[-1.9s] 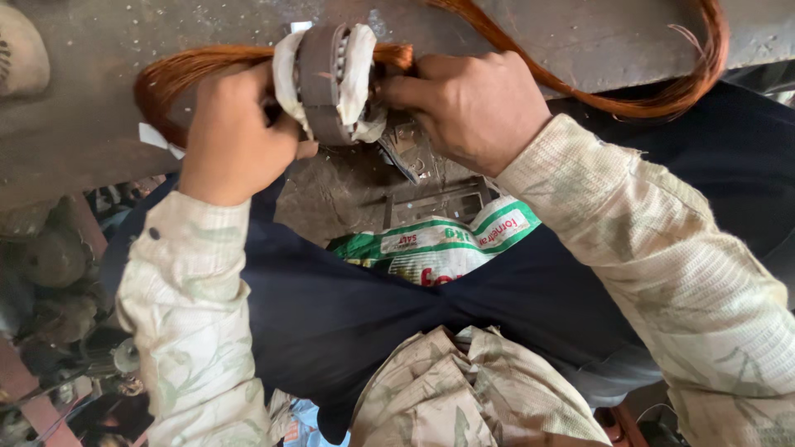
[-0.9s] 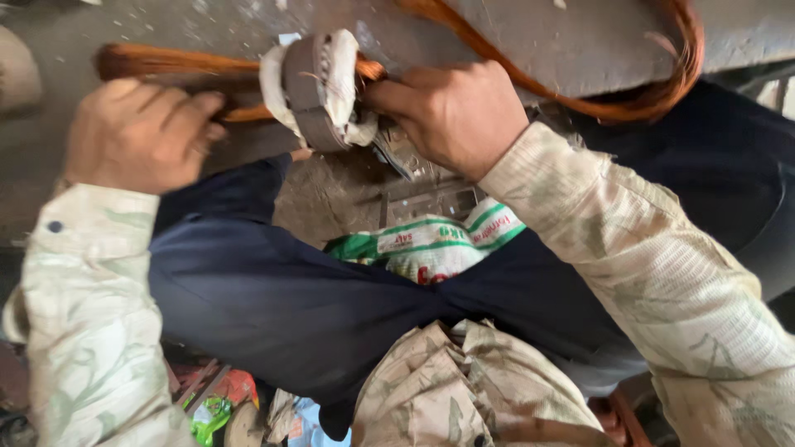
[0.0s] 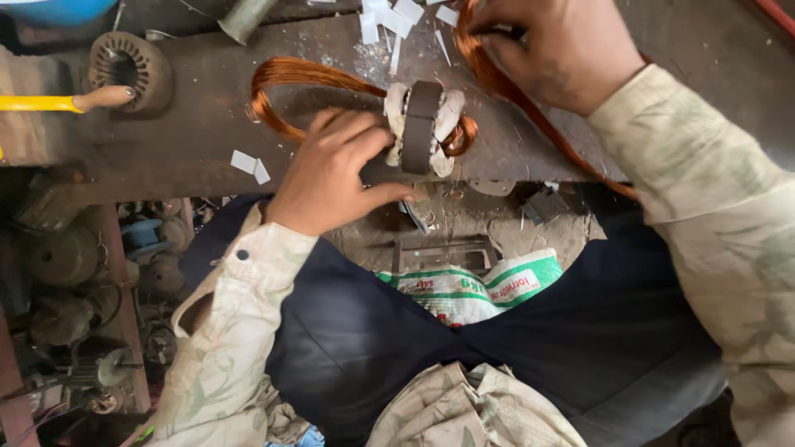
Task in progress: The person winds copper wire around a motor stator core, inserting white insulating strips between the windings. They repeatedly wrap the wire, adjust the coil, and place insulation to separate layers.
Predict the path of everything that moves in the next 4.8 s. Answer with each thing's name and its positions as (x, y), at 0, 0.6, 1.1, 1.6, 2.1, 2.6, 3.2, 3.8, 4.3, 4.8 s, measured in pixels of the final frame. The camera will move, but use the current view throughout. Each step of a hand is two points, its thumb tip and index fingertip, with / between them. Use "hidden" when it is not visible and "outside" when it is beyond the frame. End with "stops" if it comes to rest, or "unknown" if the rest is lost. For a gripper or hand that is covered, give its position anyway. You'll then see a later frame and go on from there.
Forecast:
stator core with white-wrapped windings: (422, 127) (423, 135) (423, 135) (423, 135) (423, 135) (423, 135) (423, 135) (423, 135) (423, 135) (411, 157)
small copper wire coil: (311, 89) (323, 94) (323, 94) (323, 94) (323, 94) (323, 94) (323, 94) (323, 94) (323, 94) (313, 111)
small white insulating paper strip: hidden (549, 49) (549, 49) (543, 59) (522, 121) (493, 209) (498, 225) (490, 238) (477, 184) (448, 177)
left hand: (407, 200)/(385, 147) (398, 186)/(385, 140) (402, 183)/(383, 139) (402, 177)/(380, 148) (388, 152)/(349, 124) (489, 226)/(495, 187) (490, 235)/(481, 211) (481, 232)/(469, 221) (417, 189)/(375, 149) (406, 201)/(393, 181)
right hand: (493, 43)/(485, 29) (613, 27)/(604, 13) (561, 46)/(566, 34) (557, 69)/(561, 31) (576, 44)/(608, 22) (506, 214)/(516, 157) (503, 240)/(509, 207) (495, 235)/(511, 227) (490, 189)/(494, 180) (459, 188)/(461, 177)

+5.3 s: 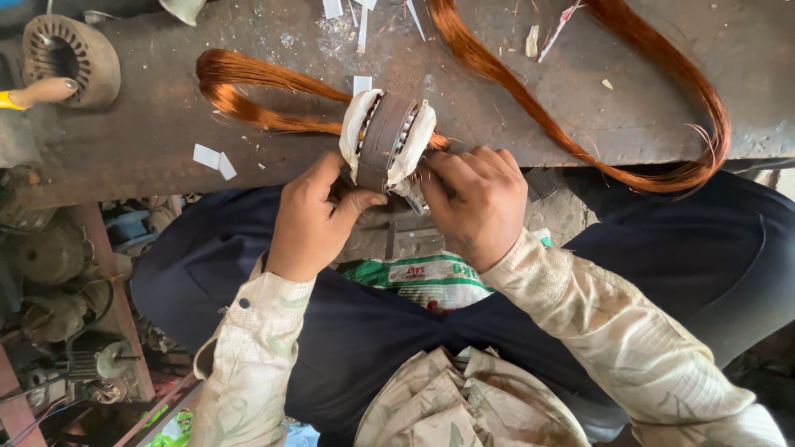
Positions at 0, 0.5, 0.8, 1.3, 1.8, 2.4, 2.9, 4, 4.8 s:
stator core with white-wrapped windings: (386, 142) (384, 138) (378, 137) (377, 137) (374, 136) (373, 132) (376, 145) (384, 139) (418, 112)
small copper wire coil: (267, 89) (266, 93) (261, 90) (260, 101) (255, 90) (257, 88) (261, 95) (256, 105) (296, 166)
left hand: (383, 193)/(358, 172) (380, 190)/(359, 165) (372, 187)/(356, 160) (371, 186)/(357, 156) (367, 185)/(354, 153) (368, 184)/(350, 153) (363, 192)/(348, 166) (341, 179)/(341, 148) (356, 205)/(329, 205)
right hand: (426, 177)/(430, 161) (421, 173)/(428, 158) (417, 175)/(426, 169) (417, 168)/(432, 161) (432, 187)/(413, 164) (434, 174)/(423, 152) (433, 181)/(428, 164) (388, 212)/(413, 169) (429, 142)/(445, 95)

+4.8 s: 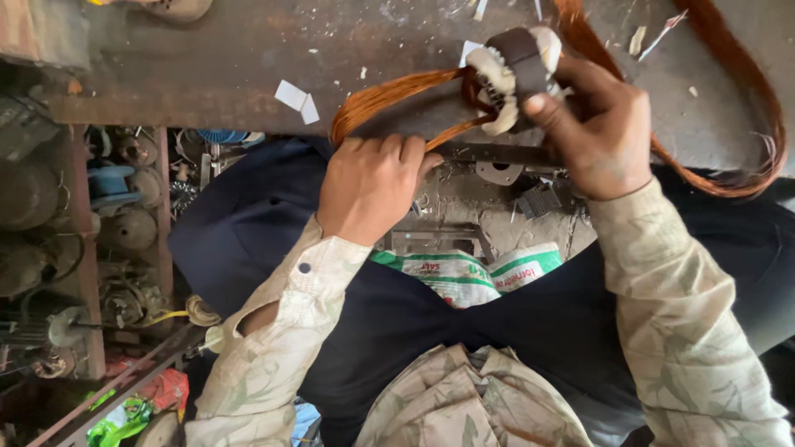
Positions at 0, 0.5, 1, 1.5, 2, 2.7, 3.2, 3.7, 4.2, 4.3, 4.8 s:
stator core with white-wrapped windings: (515, 77) (512, 76) (497, 84) (499, 89) (493, 91) (503, 79) (500, 82) (506, 73) (524, 69) (521, 67) (520, 78)
small copper wire coil: (397, 106) (404, 113) (523, 61) (525, 59) (532, 65) (530, 46) (524, 51) (533, 41) (367, 57) (356, 69) (403, 103)
left hand: (435, 160)/(407, 157) (423, 149)/(414, 122) (466, 96)/(502, 17) (480, 95)/(510, 24) (470, 97)/(497, 25) (482, 85)/(504, 20) (484, 84)/(506, 17) (487, 77)/(514, 5) (471, 65)/outside (475, 69)/(494, 2) (447, 169)/(436, 124)
right hand: (525, 106)/(541, 67) (521, 110)/(542, 75) (563, 101)/(576, 61) (521, 68)/(536, 54) (527, 83)/(559, 69) (549, 74)/(565, 27) (540, 76)/(535, 37) (553, 69)/(547, 46) (518, 125)/(543, 67) (521, 121)/(536, 78) (543, 118)/(544, 82)

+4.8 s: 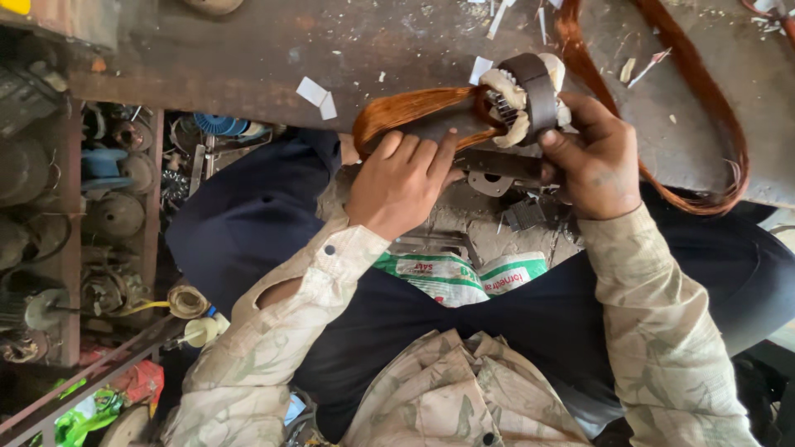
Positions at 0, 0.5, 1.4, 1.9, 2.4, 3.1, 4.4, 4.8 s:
stator core with white-wrapped windings: (524, 98) (528, 101) (532, 128) (521, 111) (488, 109) (512, 100) (497, 110) (497, 113)
small copper wire coil: (416, 112) (416, 114) (449, 165) (375, 130) (386, 122) (436, 112) (395, 105) (409, 132)
left hand: (452, 176)/(445, 133) (440, 144)/(461, 110) (489, 106)/(552, 84) (483, 128)/(486, 109) (460, 140)/(446, 123) (328, 92)/(286, 102) (404, 166)/(411, 130) (359, 147)/(381, 106)
right hand: (543, 137)/(545, 104) (547, 135)/(549, 96) (555, 89)/(549, 74) (556, 83)/(557, 70) (579, 83)/(585, 62) (550, 101)/(560, 72) (534, 126)/(526, 107) (522, 133)/(520, 118)

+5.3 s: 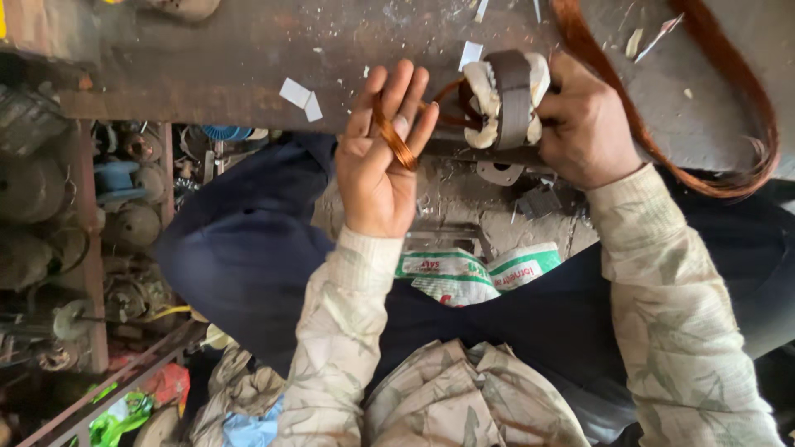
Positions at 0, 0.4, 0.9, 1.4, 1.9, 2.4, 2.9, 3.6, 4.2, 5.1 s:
stator core with white-wrapped windings: (507, 99) (512, 98) (508, 106) (509, 106) (501, 111) (505, 98) (505, 90) (507, 88) (501, 81) (495, 96)
small copper wire coil: (404, 127) (453, 77) (460, 72) (462, 74) (438, 56) (445, 85) (449, 68) (465, 65) (464, 57) (535, 107)
left hand: (402, 130)/(383, 68) (459, 90)/(446, 41) (462, 91)/(455, 33) (462, 117)/(451, 25) (459, 117)/(455, 20) (431, 90)/(399, 23) (461, 86)/(455, 39) (463, 74)/(467, 46) (463, 60)/(460, 41) (460, 77)/(464, 55)
right hand: (537, 111)/(528, 110) (551, 122)/(539, 119) (537, 145)/(515, 130) (540, 147)/(513, 132) (529, 146)/(512, 141) (532, 136)/(500, 117) (557, 132)/(538, 91) (563, 99)/(565, 81) (536, 69)/(556, 46) (539, 103)/(551, 73)

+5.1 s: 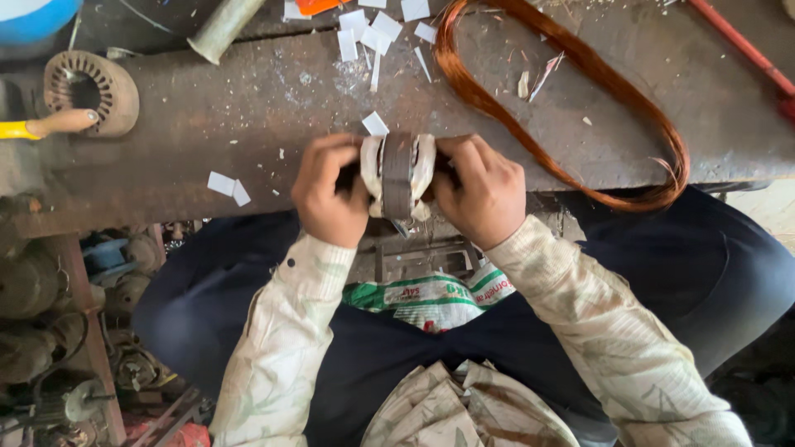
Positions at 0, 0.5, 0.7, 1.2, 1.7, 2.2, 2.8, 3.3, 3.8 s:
stator core with white-wrapped windings: (397, 175) (402, 168) (402, 163) (389, 143) (388, 134) (387, 135) (394, 126) (391, 128) (391, 132)
small copper wire coil: (437, 178) (442, 173) (441, 172) (432, 142) (427, 141) (433, 137) (434, 143) (423, 139) (430, 162)
large copper wire coil: (562, 99) (571, 88) (595, 69) (595, 124) stops
left hand: (364, 162)/(355, 150) (364, 156)/(360, 143) (363, 150)/(360, 130) (359, 125)/(350, 108) (357, 111)/(352, 106) (347, 132)/(357, 129) (360, 107)/(359, 106) (359, 109)/(357, 114) (366, 115)/(361, 110)
right hand: (443, 170)/(444, 145) (480, 117)/(437, 84) (504, 75)/(478, 16) (424, 134)/(449, 118) (441, 133)/(443, 110) (443, 130)/(444, 108) (451, 133)/(453, 121) (438, 135)/(432, 109) (432, 132)/(430, 118)

